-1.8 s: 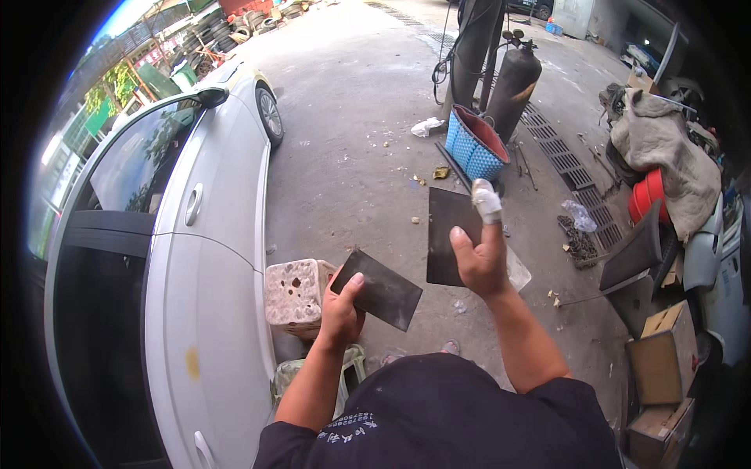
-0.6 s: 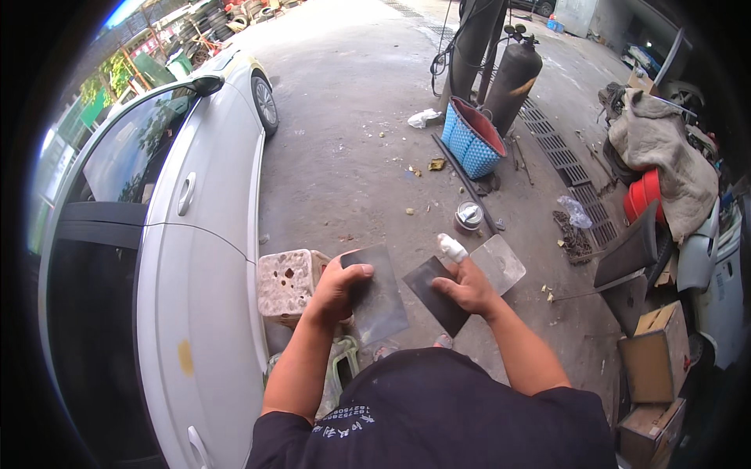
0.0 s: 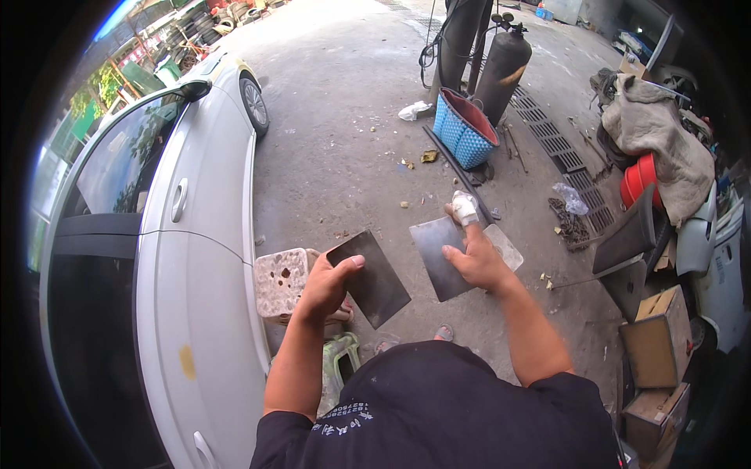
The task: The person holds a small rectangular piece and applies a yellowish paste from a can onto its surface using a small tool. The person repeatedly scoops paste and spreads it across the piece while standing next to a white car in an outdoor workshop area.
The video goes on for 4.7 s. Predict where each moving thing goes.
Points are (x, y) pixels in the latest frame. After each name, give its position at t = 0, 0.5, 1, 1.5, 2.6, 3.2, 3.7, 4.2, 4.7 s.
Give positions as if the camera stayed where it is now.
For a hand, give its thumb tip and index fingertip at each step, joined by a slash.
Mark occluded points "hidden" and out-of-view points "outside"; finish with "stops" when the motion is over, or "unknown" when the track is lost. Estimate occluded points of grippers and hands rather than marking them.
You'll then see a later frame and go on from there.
rectangular metal putty scraper: (370, 279) (390, 285) (356, 237) (386, 245) (378, 276) (392, 285) (376, 272) stops
rectangular metal putty scraper: (442, 258) (388, 233) (432, 279) (406, 280) (415, 277) (419, 275) (413, 282) (410, 287) (407, 285)
left hand: (361, 261)/(367, 253) (384, 265)/(386, 260) (323, 235)/(325, 216) (362, 261)/(338, 237) (374, 273)/(377, 252) (394, 277)/(390, 247) (380, 270)/(375, 242) (383, 272)/(381, 243) (385, 272)/(382, 239)
right hand: (448, 249)/(454, 208) (403, 252)/(404, 220) (431, 269)/(442, 234) (414, 262)/(443, 221) (427, 281)/(441, 235) (422, 279)/(448, 232) (422, 280)/(440, 231) (419, 283)/(426, 241) (418, 283)/(429, 241)

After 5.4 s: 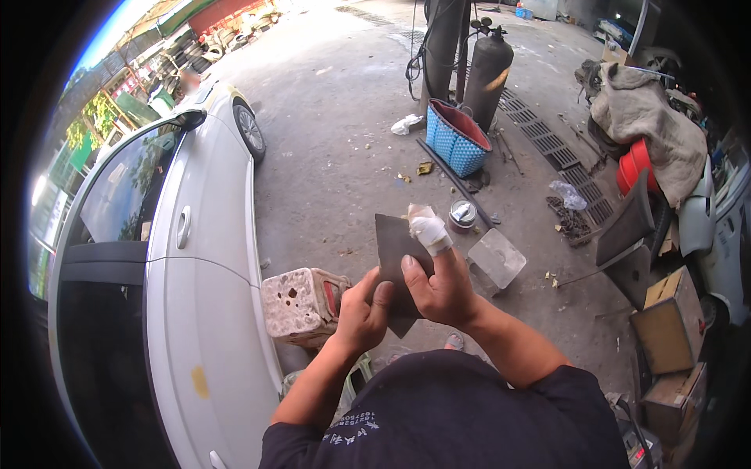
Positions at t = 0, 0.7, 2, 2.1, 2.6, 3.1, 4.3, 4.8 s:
rectangular metal putty scraper: (399, 314) (404, 315) (400, 321) (395, 321) (376, 319) (372, 318) (356, 337) (366, 316)
rectangular metal putty scraper: (400, 260) (410, 252) (417, 232) (411, 262) (425, 253) (432, 259) (400, 322) (412, 284)
left hand: (392, 284)/(391, 261) (392, 288)/(394, 264) (390, 293)/(403, 284) (385, 295)/(399, 286) (373, 302)/(374, 294) (366, 301)/(361, 290) (371, 308)/(373, 307) (382, 286)/(383, 291)
right hand: (416, 264)/(415, 223) (427, 260)/(425, 221) (415, 218)/(424, 187) (404, 254)/(413, 211) (424, 240)/(436, 211) (426, 242)/(436, 203) (388, 323)/(390, 286) (406, 283)/(405, 248)

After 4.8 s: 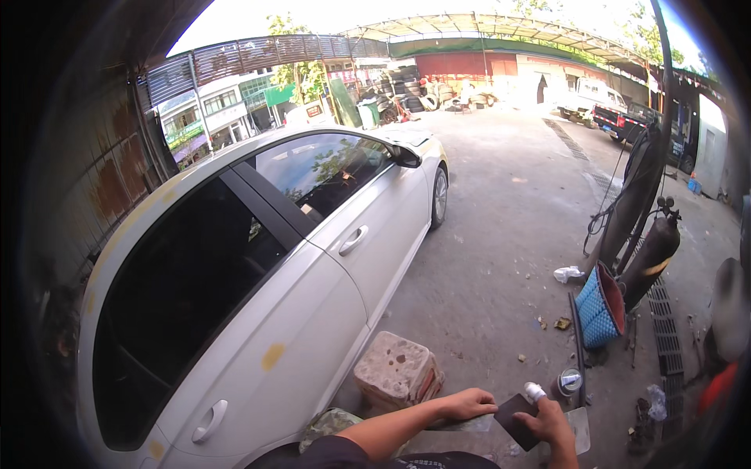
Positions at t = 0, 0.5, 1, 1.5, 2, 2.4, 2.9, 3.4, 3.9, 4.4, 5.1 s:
rectangular metal putty scraper: (466, 422) (511, 400) (514, 373) (488, 311) (529, 281) (545, 262) (542, 253) (518, 222) (536, 231) (536, 232) (537, 223)
rectangular metal putty scraper: (519, 421) (565, 388) (565, 356) (537, 309) (556, 283) (562, 256) (562, 226) (545, 214) (558, 215) (565, 216) (549, 197)
left hand: (496, 409)/(491, 412) (537, 378)/(530, 382) (533, 351)/(533, 353) (504, 294)/(509, 291) (545, 262)/(546, 262) (554, 241)/(553, 247) (554, 235)/(553, 242) (534, 208)/(533, 209) (551, 216)/(549, 221) (555, 219)/(555, 225) (549, 201)/(550, 205)
right hand: (516, 417)/(532, 392) (564, 379)/(578, 359) (564, 348)/(575, 331) (539, 300)/(550, 292) (564, 275)/(571, 274) (571, 248)/(572, 251) (571, 220)/(577, 221) (552, 207)/(560, 210) (565, 209)/(570, 216) (574, 210)/(582, 213) (565, 218)/(574, 221)

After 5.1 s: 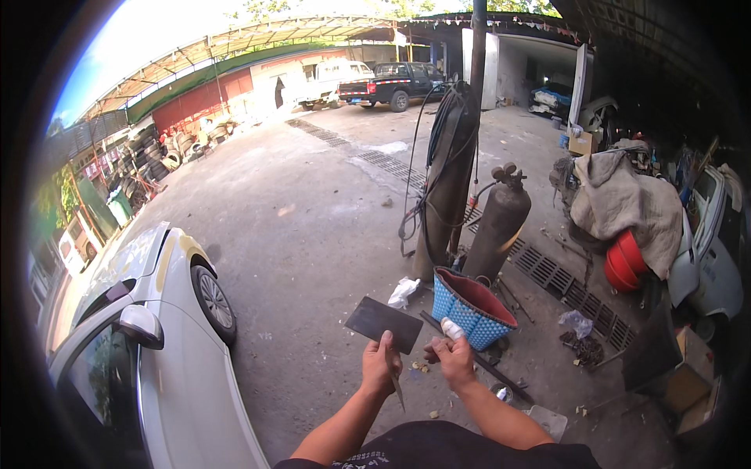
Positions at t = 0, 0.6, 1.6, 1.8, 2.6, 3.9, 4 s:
rectangular metal putty scraper: (398, 389) (391, 395) (381, 376) (393, 365) (419, 371) (428, 378) (428, 378)
rectangular metal putty scraper: (384, 325) (405, 339) (368, 323) (368, 324) (391, 330) (389, 357) (388, 358)
left hand: (389, 334)/(395, 338) (403, 349)/(411, 345) (370, 331)/(375, 334) (371, 329)/(374, 327) (388, 347)/(385, 321) (385, 357)/(380, 346) (384, 356)/(379, 345)
right hand: (431, 343)/(440, 325) (426, 364)/(434, 330) (420, 376)/(428, 338) (401, 388)/(415, 349) (426, 358)/(424, 327) (436, 391)/(419, 364) (436, 392)/(421, 364)

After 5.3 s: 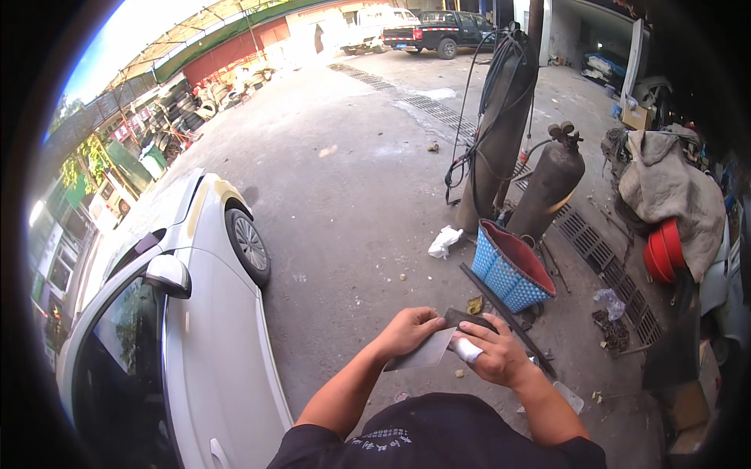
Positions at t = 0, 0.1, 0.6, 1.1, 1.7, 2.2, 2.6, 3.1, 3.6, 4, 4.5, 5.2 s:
rectangular metal putty scraper: (468, 325) (468, 321) (457, 314) (447, 337) (430, 314) (455, 314) (425, 347) (441, 318) (489, 289) (467, 369) (466, 347) (442, 352)
rectangular metal putty scraper: (422, 351) (421, 356) (416, 356) (401, 330) (416, 327) (408, 315) (399, 292) (418, 308) (421, 322) (422, 325) (426, 325) (387, 355)
left hand: (442, 322)/(439, 327) (442, 327)/(437, 332) (428, 327)/(427, 330) (395, 303)/(411, 314) (406, 303)/(427, 304) (381, 297)/(420, 294) (381, 290)/(394, 270) (395, 307)/(407, 287) (404, 316)/(418, 306) (420, 322)/(422, 310) (427, 327)/(427, 313) (404, 322)/(407, 313)
right hand: (470, 351)/(460, 343) (473, 346)/(463, 337) (469, 340)/(466, 321) (452, 362)/(448, 336) (432, 342)/(432, 320) (459, 332)/(459, 307) (431, 371)/(430, 352) (440, 350)/(440, 331) (485, 309)/(490, 283) (475, 360)/(469, 327) (482, 329)/(491, 304) (451, 347)/(453, 320)

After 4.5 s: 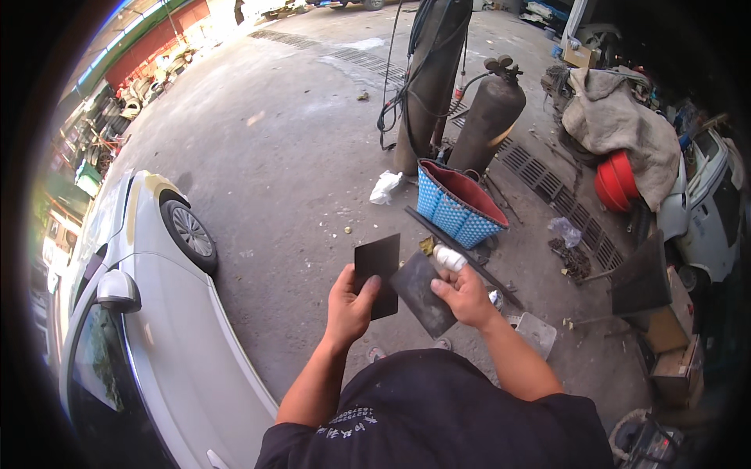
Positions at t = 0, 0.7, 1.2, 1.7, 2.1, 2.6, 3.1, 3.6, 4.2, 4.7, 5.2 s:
rectangular metal putty scraper: (426, 293) (401, 302) (405, 279) (415, 328) (455, 320) (511, 297) (507, 276) (497, 243) (494, 279) (480, 303) (474, 294)
rectangular metal putty scraper: (377, 277) (344, 316) (355, 333) (371, 328) (406, 331) (445, 304) (476, 258) (472, 201) (468, 263) (452, 278) (452, 282)
left hand: (378, 279)/(376, 263) (353, 277)/(355, 267) (357, 301)/(353, 304) (380, 294)/(379, 293) (425, 297)/(425, 299) (454, 283)/(453, 300) (478, 256)/(475, 248) (474, 197)/(477, 196) (465, 254)/(462, 254) (466, 272)/(463, 276) (468, 281)/(464, 282)
right hand: (440, 271)/(444, 242) (409, 295)/(406, 265) (412, 270)/(411, 239) (411, 315)/(399, 290) (454, 309)/(449, 285) (520, 293)/(527, 267) (506, 286)/(509, 262) (502, 244)/(514, 234) (499, 276)/(510, 275) (484, 304)/(495, 301) (477, 292)/(486, 287)

